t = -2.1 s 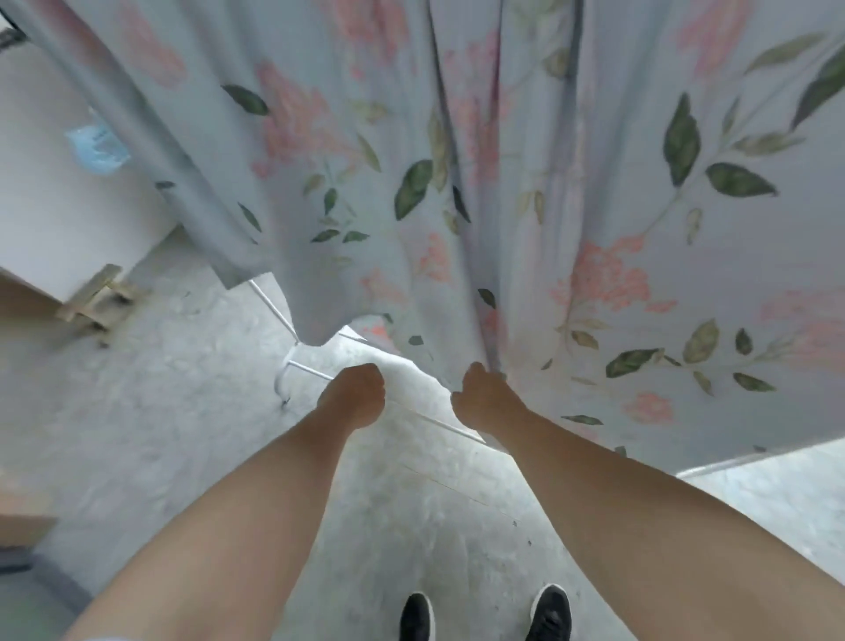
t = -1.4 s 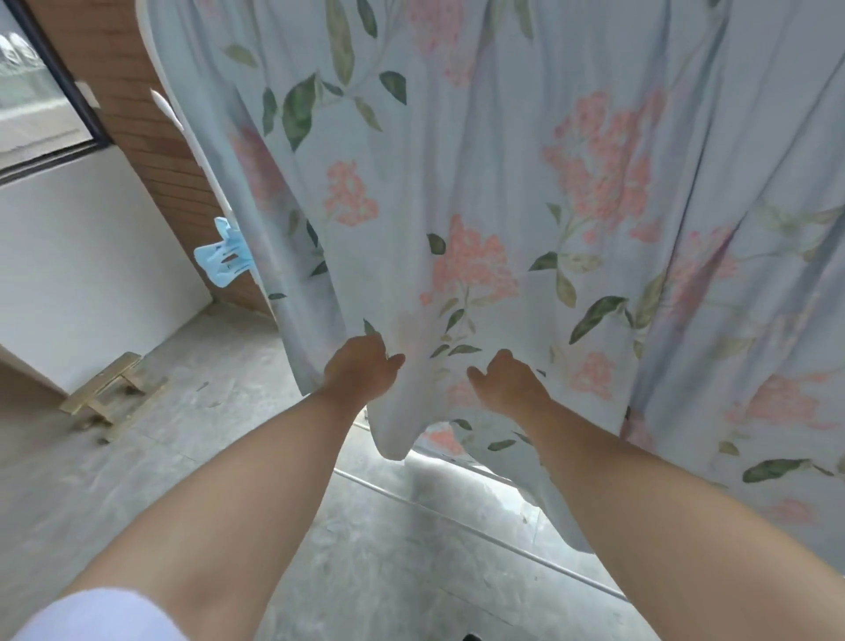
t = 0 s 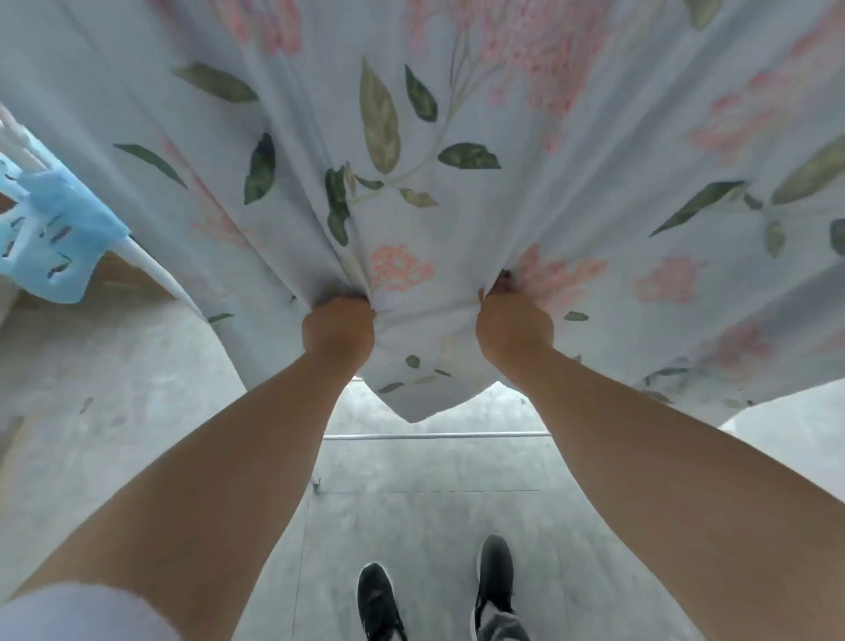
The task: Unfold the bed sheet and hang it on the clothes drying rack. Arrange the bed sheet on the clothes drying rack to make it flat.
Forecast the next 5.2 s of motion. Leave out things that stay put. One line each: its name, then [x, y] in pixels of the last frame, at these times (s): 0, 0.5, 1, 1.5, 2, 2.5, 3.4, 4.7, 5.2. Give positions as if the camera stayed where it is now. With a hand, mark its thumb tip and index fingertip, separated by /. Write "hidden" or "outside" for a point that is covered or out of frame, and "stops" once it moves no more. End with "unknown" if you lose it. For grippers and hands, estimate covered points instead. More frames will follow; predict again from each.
light blue floral bed sheet: [436, 185] [428, 265] [512, 178] [559, 133] stops
left hand: [363, 311]/[360, 316] [349, 374]/[345, 381] [474, 343]/[449, 362] [828, 403]/[796, 422] outside outside outside outside outside
right hand: [498, 307]/[500, 289] [450, 367]/[457, 356] [593, 348]/[580, 360] outside outside outside outside outside [833, 157]/[784, 178]

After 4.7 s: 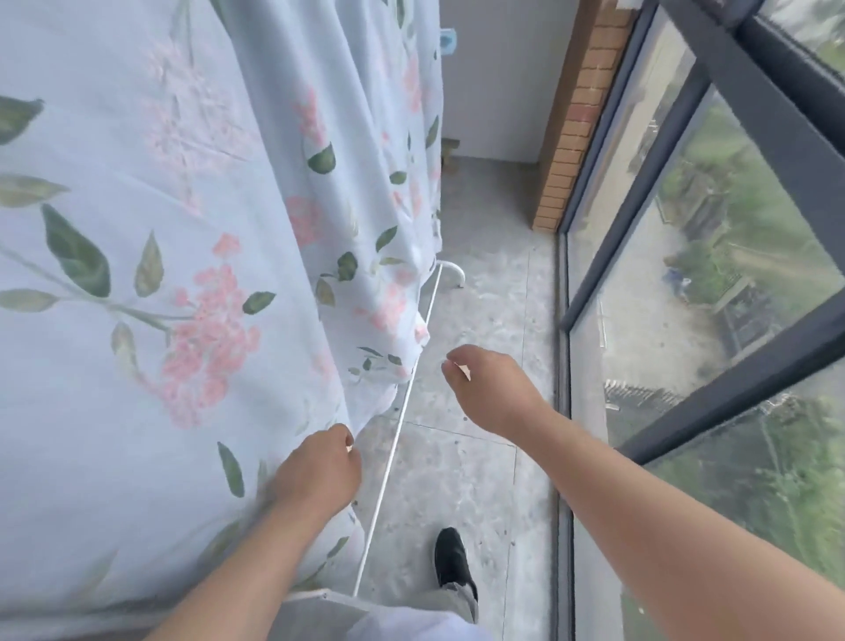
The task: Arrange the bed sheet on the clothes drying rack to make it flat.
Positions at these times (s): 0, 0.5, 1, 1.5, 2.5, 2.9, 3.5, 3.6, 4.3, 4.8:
light blue floral bed sheet: [211, 264] [211, 264] [192, 233] [185, 249] [203, 296] [183, 292] [243, 194] [258, 184] [297, 158] [286, 138]
left hand: [348, 444]/[351, 440] [345, 323]/[344, 333] [311, 263]/[315, 319] [270, 294]/[277, 303] [317, 386]/[316, 383] [314, 382]/[305, 408] [413, 214]/[408, 227] [421, 193]/[417, 205] [367, 181]/[354, 185] [377, 124]/[351, 145]
right hand: [450, 359]/[449, 355] [383, 264]/[388, 259] [335, 227]/[357, 233] [344, 231]/[361, 231] [374, 270]/[377, 280] [363, 285]/[372, 287] [435, 206]/[437, 207] [440, 183]/[439, 185] [416, 91]/[411, 99] [422, 99]/[421, 107]

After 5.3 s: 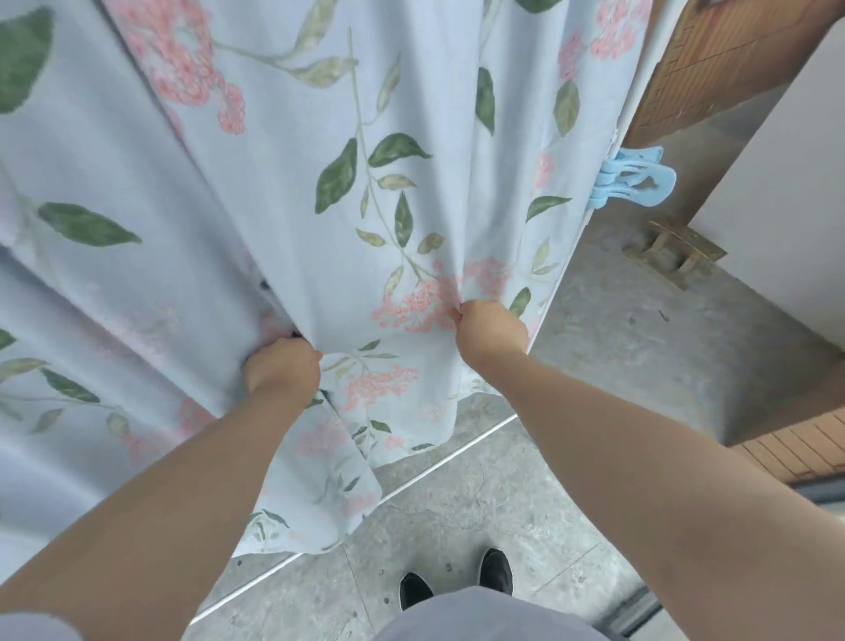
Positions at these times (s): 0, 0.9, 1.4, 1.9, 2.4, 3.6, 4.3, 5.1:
light blue floral bed sheet: [304, 238] [387, 205] [446, 157] [410, 180] [390, 187] [482, 152] [505, 106] [616, 54]
left hand: [310, 350]/[298, 358] [542, 296]/[526, 297] [532, 232]/[496, 230] [494, 281]/[468, 292] [492, 296]/[469, 305] [586, 214]/[582, 258] [580, 191]/[599, 234] [603, 137]/[606, 130]
right hand: [467, 314]/[464, 322] [567, 261]/[571, 241] [572, 223]/[568, 213] [621, 252]/[608, 257] [595, 266]/[597, 269] [614, 189]/[597, 193] [541, 170]/[528, 178] [617, 74]/[608, 87]

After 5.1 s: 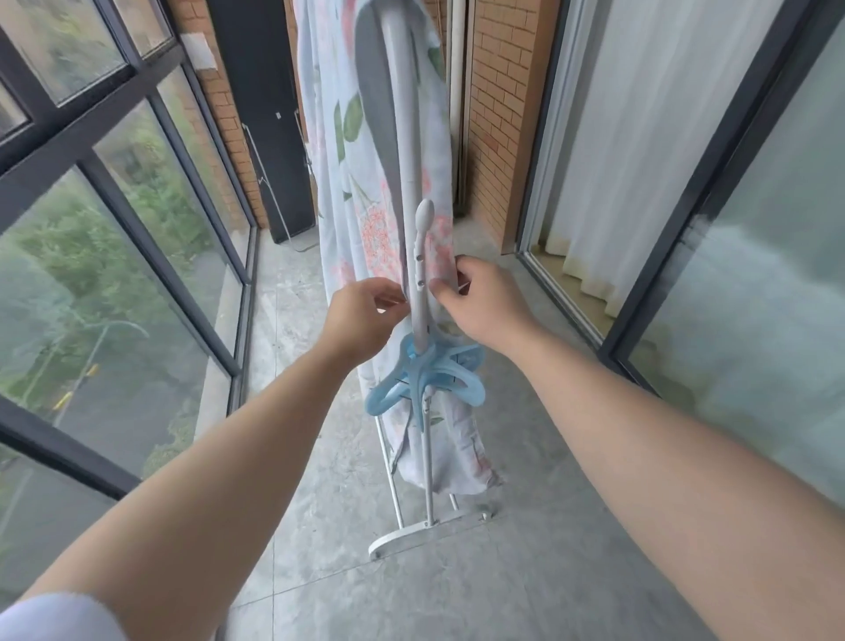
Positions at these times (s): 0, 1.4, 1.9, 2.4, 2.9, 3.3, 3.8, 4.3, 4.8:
light blue floral bed sheet: [376, 211] [393, 255] [430, 243] [412, 246] [396, 250] [396, 244] [424, 239] [452, 249] [467, 270]
left hand: [404, 306]/[404, 300] [353, 292]/[335, 290] [346, 300]/[340, 306] [363, 324]/[354, 315] [352, 306]/[350, 312] [358, 297]/[359, 323] [384, 195]/[380, 226] [392, 79]/outside [387, 106]/[419, 26]
right hand: [432, 277]/[441, 290] [480, 331]/[486, 347] [567, 269]/[564, 276] [491, 338]/[495, 339] [505, 360]/[506, 358] [504, 366]/[500, 357] [459, 235]/[463, 213] [487, 98]/[451, 122] [501, 105]/[465, 134]

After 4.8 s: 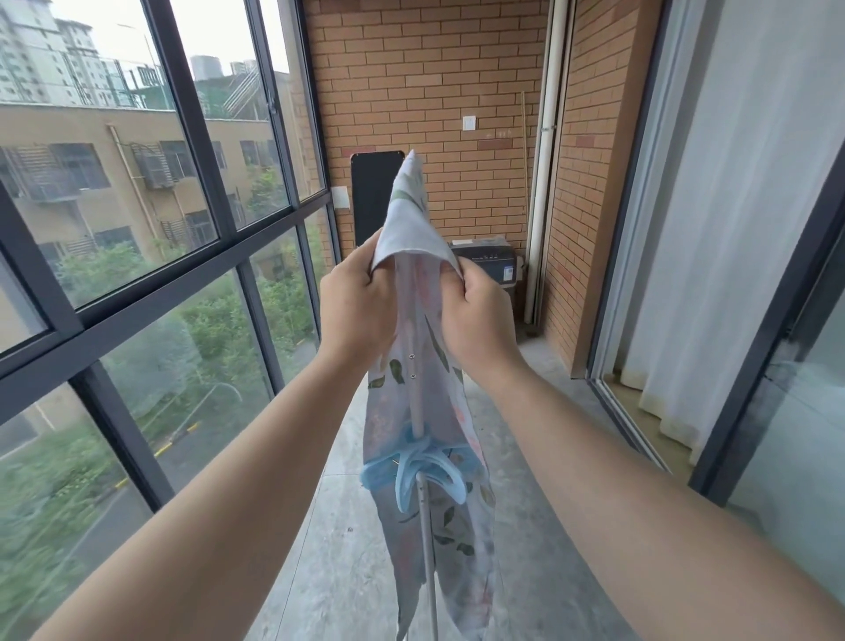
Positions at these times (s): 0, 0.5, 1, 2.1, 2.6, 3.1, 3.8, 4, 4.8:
light blue floral bed sheet: [422, 363] [295, 307] [295, 307] [295, 307] [295, 307] [295, 307] [295, 307] [295, 307] [304, 325]
left hand: [376, 259]/[401, 221] [401, 329]/[398, 335] [470, 429]/[469, 435] [562, 304]/[562, 304] [528, 269]/[528, 265] [487, 257]/[488, 254] [444, 237]/[444, 235] [434, 231]/[433, 234] [415, 232]/[411, 230]
right hand: [450, 262]/[432, 276] [472, 336]/[465, 325] [542, 416]/[530, 411] [608, 287]/[598, 292] [558, 245]/[552, 250] [517, 229]/[514, 233] [457, 223]/[454, 226] [446, 224]/[442, 227] [413, 233]/[414, 233]

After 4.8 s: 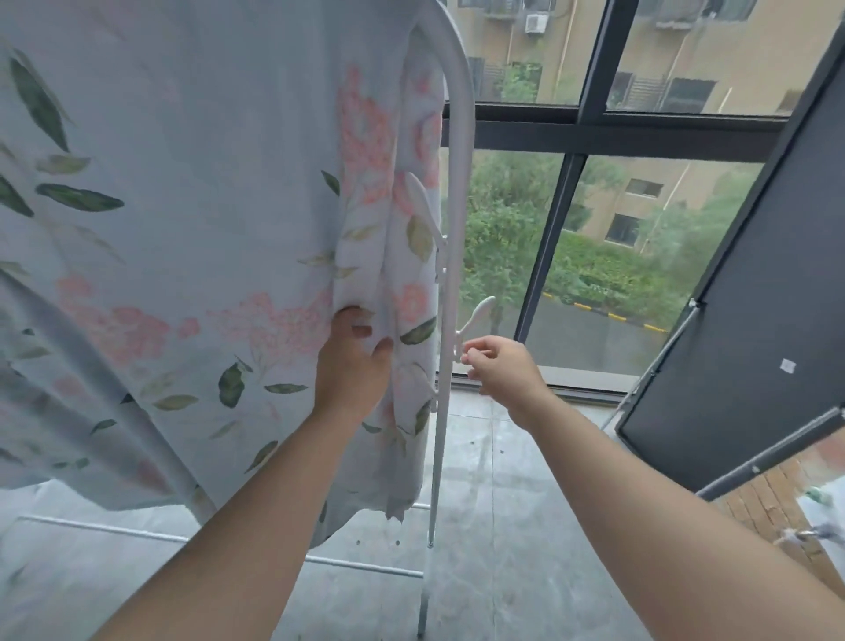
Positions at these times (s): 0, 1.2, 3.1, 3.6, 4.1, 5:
light blue floral bed sheet: [224, 251] [94, 267] [151, 322] [129, 321] [154, 320] [135, 314]
left hand: [384, 337]/[367, 315] [325, 315]/[295, 314] outside [202, 56]/[102, 29] outside/[191, 23] outside/[55, 2]
right hand: [473, 352]/[461, 354] [439, 246]/[448, 268] unknown

